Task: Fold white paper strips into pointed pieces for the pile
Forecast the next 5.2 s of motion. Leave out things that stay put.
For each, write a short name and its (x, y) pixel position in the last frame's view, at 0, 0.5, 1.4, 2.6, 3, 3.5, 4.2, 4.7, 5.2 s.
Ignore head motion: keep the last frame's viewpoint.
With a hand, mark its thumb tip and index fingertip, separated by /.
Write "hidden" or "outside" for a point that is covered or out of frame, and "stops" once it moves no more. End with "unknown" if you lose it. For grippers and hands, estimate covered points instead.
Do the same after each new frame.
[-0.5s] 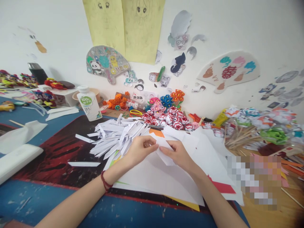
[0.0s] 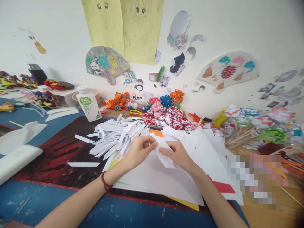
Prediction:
white folded paper piece: (163, 151) (163, 153) (164, 153) (161, 154) (160, 155) (161, 155) stops
left hand: (157, 143)/(157, 147) (157, 145)/(157, 150) (159, 146)/(158, 147) (154, 149)/(159, 144) (155, 151)/(158, 145) (155, 153)/(157, 148) (157, 155)/(159, 150) (156, 145)/(157, 146) (158, 144)/(158, 147)
right hand: (160, 148)/(160, 153) (160, 147)/(157, 152) (161, 145)/(163, 152) (162, 143)/(168, 153) (161, 143)/(169, 153) (161, 143)/(170, 152) (161, 145)/(161, 152) (161, 145)/(160, 151) (159, 149)/(160, 156)

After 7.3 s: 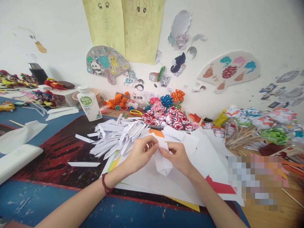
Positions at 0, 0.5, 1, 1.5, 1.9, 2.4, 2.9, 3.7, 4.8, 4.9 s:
white folded paper piece: (162, 158) (163, 158) (164, 156) (167, 153) (163, 150) (161, 135) (164, 135) (161, 134) stops
left hand: (158, 145)/(158, 149) (158, 146)/(158, 149) (158, 146)/(158, 150) (157, 144)/(158, 147) (157, 141)/(156, 143) (151, 134)/(149, 136) (158, 144)/(156, 146) (155, 147)/(159, 148) (159, 145)/(158, 147) (160, 145)/(158, 147)
right hand: (160, 148)/(162, 156) (161, 148)/(164, 156) (162, 146)/(166, 154) (165, 143)/(166, 149) (163, 143)/(160, 149) (160, 148)/(157, 150) (161, 144)/(159, 148) (164, 144)/(166, 151) (164, 145)/(162, 152) (164, 146)/(162, 152)

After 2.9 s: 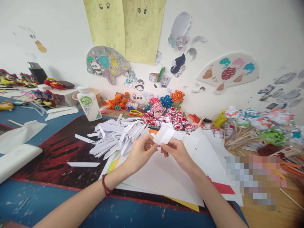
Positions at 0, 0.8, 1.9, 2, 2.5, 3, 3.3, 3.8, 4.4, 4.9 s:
right hand: (161, 144)/(159, 148) (164, 144)/(166, 151) (164, 146)/(162, 152) (163, 146)/(162, 153) (161, 150)/(158, 149) (161, 149)/(159, 152) (160, 150)/(159, 154) (158, 150)/(158, 151) (159, 150)/(158, 149) (161, 150)/(159, 150)

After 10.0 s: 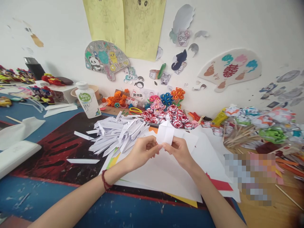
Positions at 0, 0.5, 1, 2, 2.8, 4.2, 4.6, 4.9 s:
white folded paper piece: (165, 135) (166, 134) (167, 134) (167, 134) (165, 134) (157, 146) stops
left hand: (163, 146)/(157, 152) (165, 147)/(159, 154) (165, 149)/(161, 154) (165, 148)/(162, 154) (162, 147)/(159, 154) (151, 147)/(152, 144) (150, 145)/(152, 145) (148, 144)/(152, 146)

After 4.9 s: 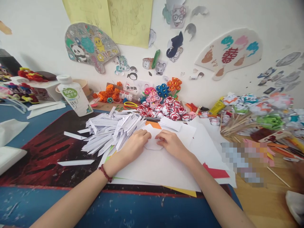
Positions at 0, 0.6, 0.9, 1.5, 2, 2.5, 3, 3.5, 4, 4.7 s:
left hand: (145, 139)/(150, 141) (148, 144)/(146, 146) (148, 146)/(146, 148) (148, 148)/(146, 149) (149, 148)/(146, 150) (148, 148)/(146, 150) (145, 147)/(144, 149) (149, 143)/(148, 145) (149, 146)/(146, 148) (147, 148)/(147, 150)
right hand: (160, 141)/(156, 140) (159, 140)/(159, 145) (158, 143)/(159, 146) (158, 145)/(160, 148) (160, 146)/(161, 150) (162, 146)/(158, 149) (162, 146)/(157, 149) (162, 145)/(156, 146) (160, 144)/(160, 146) (161, 145)/(162, 151)

